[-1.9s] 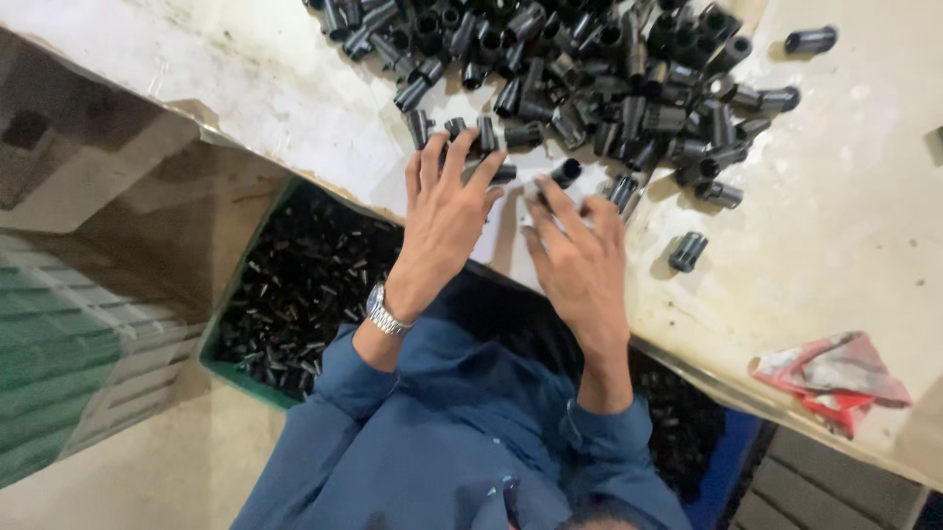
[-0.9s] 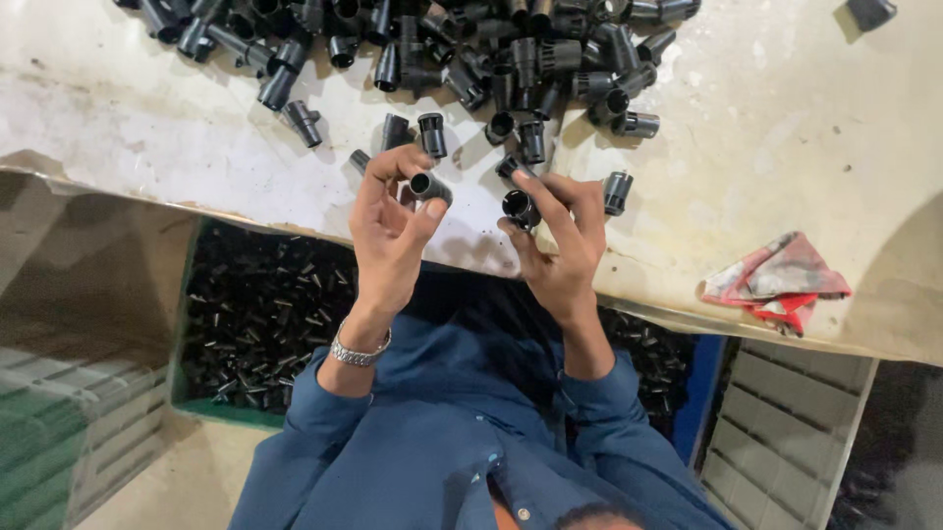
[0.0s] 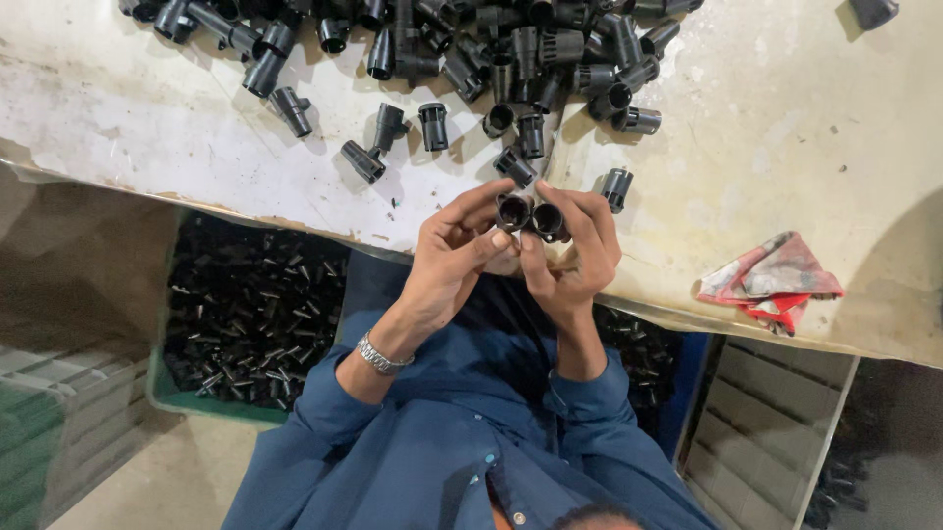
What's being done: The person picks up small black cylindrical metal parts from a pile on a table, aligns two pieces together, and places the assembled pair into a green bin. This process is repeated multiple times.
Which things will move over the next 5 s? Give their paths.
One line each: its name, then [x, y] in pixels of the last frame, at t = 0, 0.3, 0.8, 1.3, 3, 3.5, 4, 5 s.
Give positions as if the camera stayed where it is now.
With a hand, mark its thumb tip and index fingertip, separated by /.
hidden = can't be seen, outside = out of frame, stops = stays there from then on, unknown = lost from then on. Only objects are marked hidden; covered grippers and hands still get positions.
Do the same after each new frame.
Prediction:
black cylindrical part with side nub: [513, 212] [500, 212] [496, 216] [493, 192] hidden hidden hidden hidden
black ribbed cylindrical part: [548, 221] [537, 220] [527, 213] [526, 208] hidden hidden hidden hidden
black tapered cylindrical part: [389, 127] [389, 127] [389, 127] [389, 127] hidden hidden [442, 225] [467, 233]
black tapered cylindrical part: [362, 160] [362, 160] [362, 160] [362, 160] hidden hidden [400, 265] [481, 279]
left hand: [503, 235]/[508, 184] [502, 240]/[485, 200] [495, 238]/[496, 189] [495, 224]/[494, 174] [370, 170]/[348, 155] [383, 160]/[371, 141] [436, 244]/[416, 209] [455, 220]/[453, 199]
right hand: [526, 225]/[548, 183] [518, 224]/[539, 183] [498, 227]/[538, 185] [513, 218]/[540, 202] unknown

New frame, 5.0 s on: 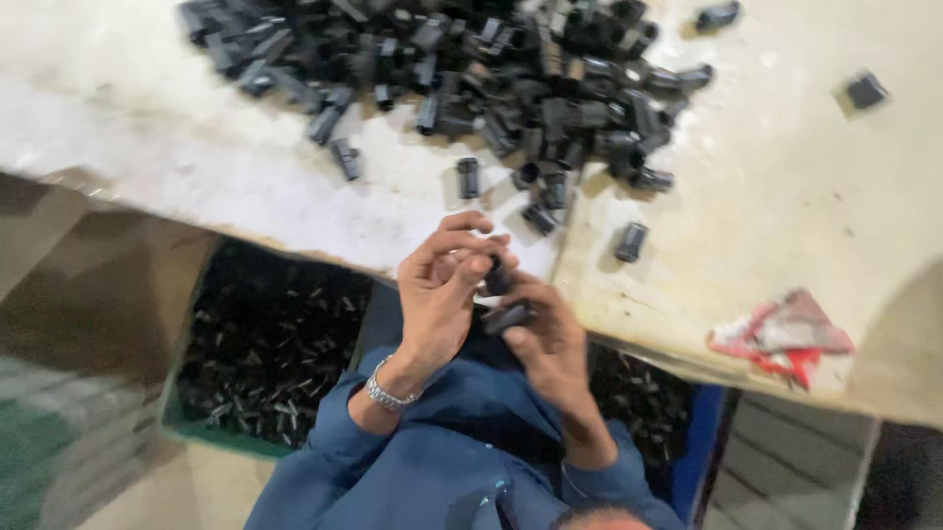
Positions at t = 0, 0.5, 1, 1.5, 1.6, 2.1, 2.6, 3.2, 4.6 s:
black tapered cylindrical part: [497, 274] [522, 274] [503, 245] [482, 236] [483, 235] [487, 237] [486, 236] [477, 241] hidden
black tapered cylindrical part: [505, 317] [553, 297] [543, 257] [528, 239] [528, 242] [520, 243] [511, 237] [505, 239] hidden
left hand: [486, 262]/[486, 243] [522, 292]/[527, 259] [500, 265]/[500, 217] [500, 254]/[475, 216] [500, 258]/[487, 214] [502, 262]/[484, 219] [502, 259]/[485, 216] [492, 261]/[494, 221] [374, 219]/[374, 202]
right hand: [510, 326]/[511, 293] [529, 309]/[545, 274] [525, 268]/[536, 231] [516, 253]/[521, 217] [516, 258]/[524, 220] [514, 264]/[530, 229] [515, 259]/[511, 221] [515, 247]/[516, 222] [474, 260]/[465, 222]

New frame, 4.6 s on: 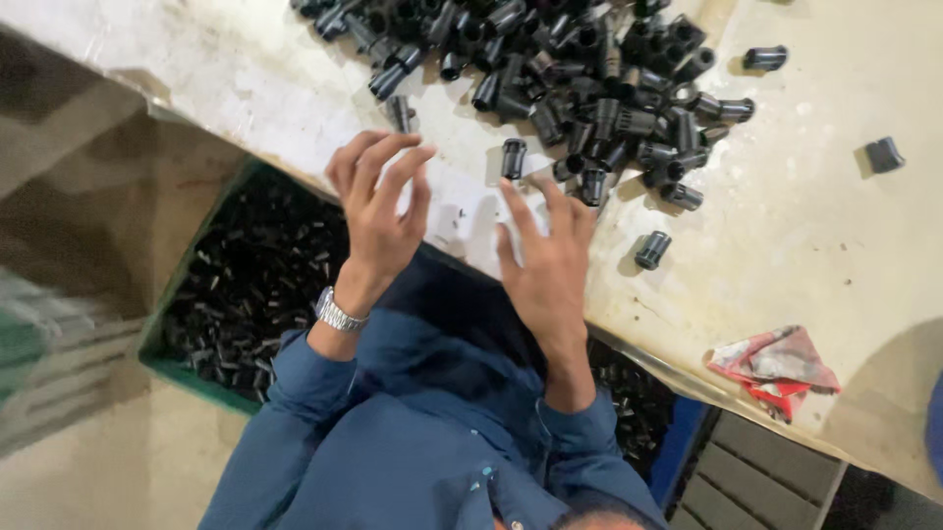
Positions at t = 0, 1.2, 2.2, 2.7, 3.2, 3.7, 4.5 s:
black slotted cylindrical part: [513, 159] [547, 190] [519, 202] [518, 179] [497, 176] [524, 194] [540, 198]
black cylindrical sleeve part: [566, 168] [565, 215] [545, 210] [545, 222] [547, 224] [548, 222] [555, 224]
left hand: [420, 170]/[427, 151] [544, 203]/[548, 166] [524, 199]/[553, 166] [535, 191]/[557, 121] [518, 178]/[519, 129] [533, 181]/[552, 138] [549, 201]/[567, 152]
right hand: [506, 231]/[508, 191] [554, 218]/[576, 189] [547, 217]/[572, 171] [556, 221]/[583, 193] [547, 222]/[584, 189] stops

